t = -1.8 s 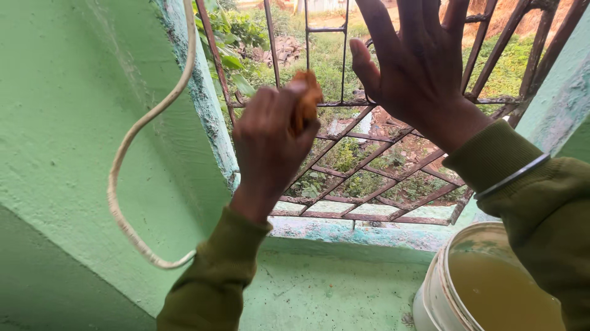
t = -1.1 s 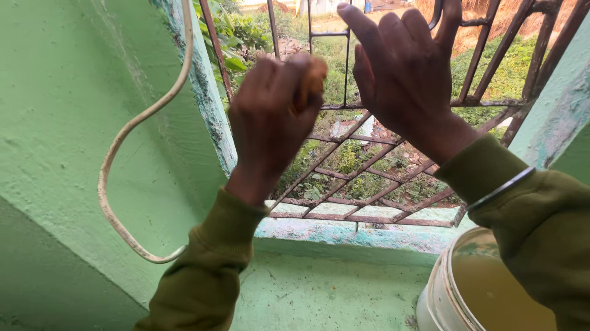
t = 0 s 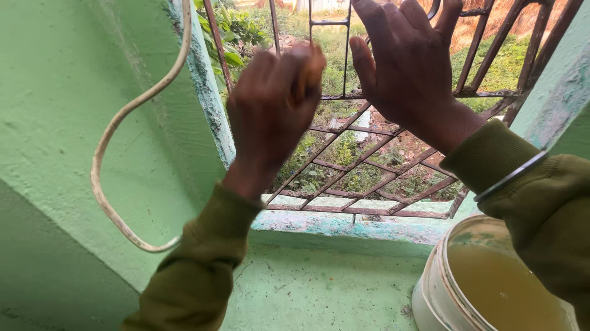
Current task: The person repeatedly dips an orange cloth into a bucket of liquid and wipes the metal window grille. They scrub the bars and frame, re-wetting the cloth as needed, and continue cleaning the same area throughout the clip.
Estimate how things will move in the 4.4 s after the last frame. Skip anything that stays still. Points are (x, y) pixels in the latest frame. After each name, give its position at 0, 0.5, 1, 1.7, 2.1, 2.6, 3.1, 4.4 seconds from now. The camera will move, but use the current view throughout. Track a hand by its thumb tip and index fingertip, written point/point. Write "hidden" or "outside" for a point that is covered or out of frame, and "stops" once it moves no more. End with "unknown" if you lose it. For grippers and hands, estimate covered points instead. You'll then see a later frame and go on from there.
orange cloth: (310, 71) (309, 98) (262, 14) (295, 78) outside (246, 86) outside (252, 157)
left hand: (317, 70)/(301, 57) (314, 92)/(298, 98) (268, 6)/(245, 18) (305, 87)/(295, 75) outside (252, 81)/(238, 77) outside (262, 165)/(248, 147)
right hand: (364, 43)/outside (371, 38)/outside (363, 45)/outside (370, 40)/outside (367, 42)/(366, 2) (370, 32)/(369, 35) (319, 86)/(332, 49) (308, 147)/(329, 105)

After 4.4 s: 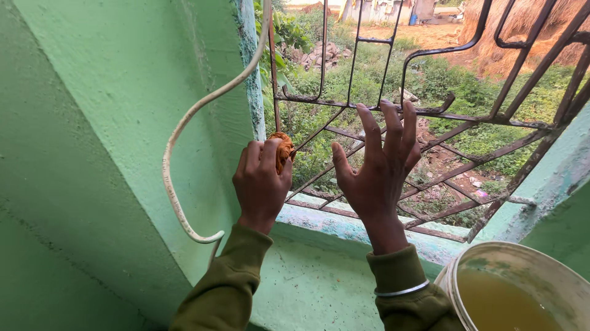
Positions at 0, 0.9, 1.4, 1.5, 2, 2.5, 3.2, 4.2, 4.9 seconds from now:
orange cloth: (282, 150) (281, 162) (328, 157) (325, 154) (285, 153) (281, 157) (342, 116) (351, 114) (436, 124)
left hand: (290, 158)/(280, 140) (285, 159)/(279, 141) (290, 154)/(324, 139) (283, 148)/(311, 137) (264, 136)/(286, 124) (245, 142)/(272, 133) (273, 128)/(300, 115) (321, 149)/(310, 137) (323, 145)/(310, 137)
right hand: (334, 147)/(360, 110) (324, 144)/(351, 111) (312, 166)/(337, 136) (316, 159)/(334, 129) (281, 162)/(281, 140) (274, 170)/(272, 153) (340, 124)/(345, 104) (350, 128)/(355, 108) (430, 116)/(445, 104)

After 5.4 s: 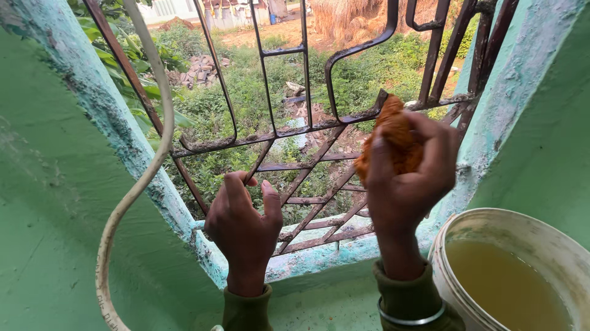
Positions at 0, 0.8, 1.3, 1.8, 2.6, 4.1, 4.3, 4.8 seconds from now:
orange cloth: (393, 138) (355, 136) (326, 144) (307, 177) (335, 178) (355, 184) (365, 180) (362, 184)
left hand: (265, 183)/(248, 183) (264, 191)/(251, 176) (266, 191)/(252, 175) (265, 191)/(252, 174) stops
right hand: (381, 136)/(400, 126) (345, 135)/(352, 120) (316, 143)/(322, 129) (295, 188)/(297, 176) (329, 174)/(331, 156) (344, 187)/(349, 166) (363, 182)/(371, 163) (355, 189)/(362, 169)

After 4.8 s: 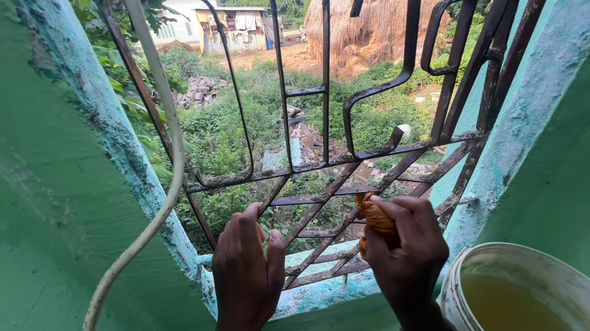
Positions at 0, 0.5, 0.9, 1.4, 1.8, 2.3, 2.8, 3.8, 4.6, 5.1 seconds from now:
orange cloth: (375, 220) (331, 238) (302, 233) (298, 242) (303, 229) (292, 249) (256, 281) (260, 276) (325, 225) (347, 246)
left hand: (275, 231)/(260, 208) (274, 230)/(259, 207) (272, 230)/(259, 204) (279, 239)/(260, 200) (278, 237)/(261, 200) (252, 242)/(259, 197) (218, 251)/(254, 203) (218, 254)/(256, 204) (231, 251)/(255, 203) (235, 249)/(256, 204)
right hand: (368, 225)/(375, 205) (328, 239)/(331, 219) (300, 245)/(305, 229) (287, 250)/(294, 239) (292, 233)/(299, 218) (283, 254)/(284, 240) (255, 288)/(256, 284) (246, 296)/(245, 287) (314, 232)/(318, 213) (341, 247)/(347, 225)

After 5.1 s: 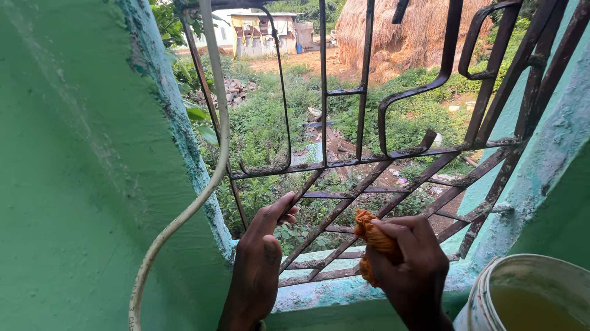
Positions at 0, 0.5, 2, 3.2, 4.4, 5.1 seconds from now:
orange cloth: (374, 241) (380, 244) (391, 222) (389, 237) (355, 277) (335, 261)
left hand: (271, 231)/(288, 194) (275, 232)/(286, 192) (303, 227)/(286, 191) (314, 222)/(290, 187) (358, 289)/(339, 260) (340, 273)/(325, 247)
right hand: (368, 241)/(375, 220) (367, 241)/(374, 221) (382, 218)/(397, 202) (390, 228)/(402, 213) (364, 255)/(364, 242) (405, 267)/(373, 239)

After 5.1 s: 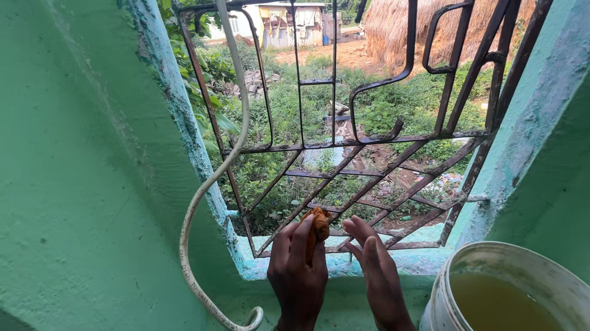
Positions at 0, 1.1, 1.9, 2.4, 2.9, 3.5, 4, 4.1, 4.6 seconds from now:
orange cloth: (316, 230) (329, 228) (290, 259) (273, 255) (319, 245) (315, 261) (301, 258) (300, 257) (279, 262)
left hand: (320, 241)/(308, 217) (336, 241)/(330, 229) (293, 256)/(284, 254) (276, 252)/(267, 248) (322, 250)/(315, 247) (317, 267)/(305, 261) (300, 258)/(289, 258) (314, 257)/(296, 256) (275, 257)/(272, 253)
right hand: (376, 239)/(355, 217) (383, 214)/(331, 207) (382, 214)/(334, 207) (379, 215)/(334, 206) (378, 216)/(333, 207) (373, 214)/(333, 207) (364, 215)/(332, 206) stops

